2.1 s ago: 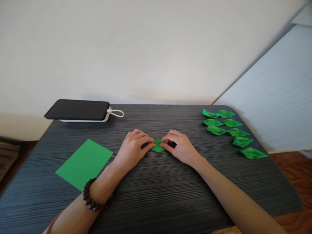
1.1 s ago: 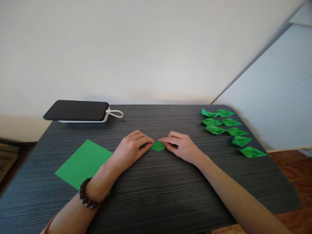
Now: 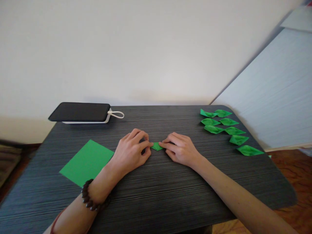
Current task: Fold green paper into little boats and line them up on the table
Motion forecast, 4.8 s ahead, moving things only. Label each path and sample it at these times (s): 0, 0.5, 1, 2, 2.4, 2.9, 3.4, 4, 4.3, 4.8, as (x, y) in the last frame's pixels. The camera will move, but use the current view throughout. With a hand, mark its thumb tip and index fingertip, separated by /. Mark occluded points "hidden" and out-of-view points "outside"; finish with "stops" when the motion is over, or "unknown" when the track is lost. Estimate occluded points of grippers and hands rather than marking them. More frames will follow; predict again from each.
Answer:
left hand: (149, 146)/(152, 145) (156, 146)/(151, 146) (156, 145)/(157, 142) (154, 141)/(158, 142) (159, 147)/(158, 144) (157, 144)/(157, 149) (155, 141)/(156, 148) (156, 143)/(157, 147) (153, 140)/(154, 150) (157, 145)/(157, 143)
right hand: (166, 148)/(159, 145) (167, 145)/(162, 145) (162, 146)/(164, 145) (162, 144)/(163, 145) (164, 143)/(164, 146) (163, 143)/(162, 148) (163, 144)/(163, 149) (160, 148)/(161, 150) (161, 147)/(162, 150) (162, 144)/(165, 149)

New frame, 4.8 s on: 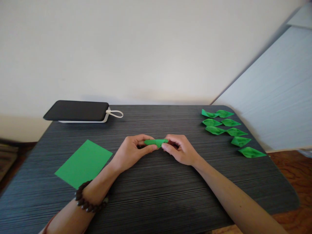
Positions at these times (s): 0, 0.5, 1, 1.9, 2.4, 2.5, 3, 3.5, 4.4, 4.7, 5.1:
left hand: (157, 146)/(157, 144) (158, 149)/(158, 146) (157, 146)/(157, 148) (156, 145)/(155, 153) (157, 147)/(157, 149) (158, 148)/(158, 149) (152, 137)/(154, 137) (154, 138)/(155, 136) (154, 140)/(157, 132) (155, 141)/(157, 133) (155, 145)/(152, 140)
right hand: (163, 145)/(166, 151) (163, 147)/(166, 153) (161, 148)/(163, 154) (165, 145)/(166, 153) (163, 146)/(165, 154) (162, 149)/(163, 154) (163, 149)/(165, 155) (160, 155)/(163, 157) (159, 151)/(164, 156) (161, 150)/(163, 153) (162, 146)/(163, 151)

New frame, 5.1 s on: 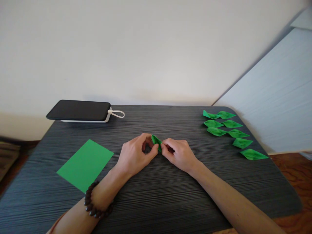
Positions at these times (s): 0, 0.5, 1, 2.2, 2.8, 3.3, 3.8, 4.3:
left hand: (156, 145)/(153, 140) (154, 146)/(158, 140) (153, 146)/(158, 140) (154, 144)/(152, 147) (152, 146)/(156, 138) (153, 144)/(154, 142) (154, 145)/(156, 141) (155, 142)/(156, 135)
right hand: (163, 146)/(164, 151) (162, 145)/(164, 149) (161, 146)/(161, 147) (162, 149)/(161, 143) (161, 148)/(161, 142) (161, 149)/(161, 144) (162, 146)/(162, 142) (164, 144)/(163, 142)

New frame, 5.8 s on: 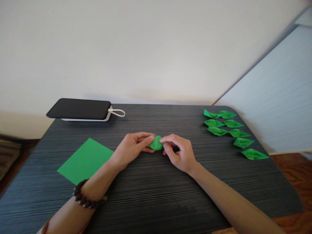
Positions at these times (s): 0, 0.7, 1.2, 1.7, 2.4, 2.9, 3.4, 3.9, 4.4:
left hand: (155, 138)/(158, 137) (158, 143)/(159, 141) (157, 142)/(158, 141) (158, 143)/(159, 145) (156, 139)/(158, 145) (161, 150)/(160, 148) (160, 147)/(160, 148) (157, 141)/(157, 139) (158, 143)/(158, 144)
right hand: (165, 145)/(161, 144) (162, 144)/(163, 143) (162, 144)/(162, 144) (162, 144)/(162, 146) (161, 147)/(165, 150) (163, 143)/(164, 150) (163, 142)/(164, 148) (161, 145)/(168, 152) (161, 146)/(165, 152)

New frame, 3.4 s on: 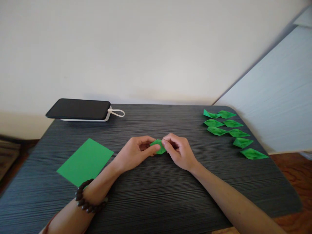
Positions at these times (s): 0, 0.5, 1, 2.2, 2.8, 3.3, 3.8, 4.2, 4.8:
folded green paper boat: (158, 146) (159, 142) (157, 139) (158, 142) (158, 145) (159, 149) (160, 146) (159, 145) (158, 137)
left hand: (160, 148)/(160, 148) (157, 141)/(157, 139) (158, 143)/(158, 144) (159, 144)/(159, 145) (162, 151)/(159, 153) (160, 143)/(160, 145) (158, 140)/(158, 142) (156, 137)/(157, 138) (149, 131)/(151, 133)
right hand: (163, 142)/(164, 148) (162, 145)/(168, 152) (161, 146)/(165, 152) (162, 143)/(165, 151) (164, 142)/(163, 147) (162, 144)/(163, 149) (163, 142)/(163, 146) (164, 142)/(163, 145) (168, 135)/(167, 135)

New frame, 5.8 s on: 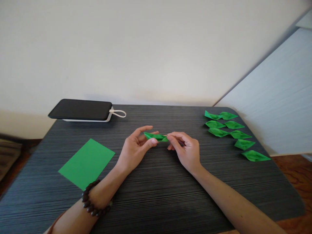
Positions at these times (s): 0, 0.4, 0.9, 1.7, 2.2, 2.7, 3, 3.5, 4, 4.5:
folded green paper boat: (157, 137) (158, 139) (159, 140) (160, 141) (159, 142) stops
left hand: (157, 139)/(154, 128) (158, 140)/(156, 137) (158, 141)/(155, 136) (159, 143)/(156, 137) (157, 143)/(159, 140) (155, 144)/(156, 143) (155, 144)/(156, 144) (157, 148)/(157, 144) (157, 144)/(159, 143) (157, 144)/(159, 143)
right hand: (169, 138)/(168, 136) (170, 138)/(168, 137) (164, 142)/(169, 141) (166, 141)/(165, 138) (163, 143)/(163, 141) (163, 144)/(163, 144) (162, 145)/(161, 144) (162, 151)/(161, 143) (164, 145)/(161, 144) (162, 145)/(163, 146)

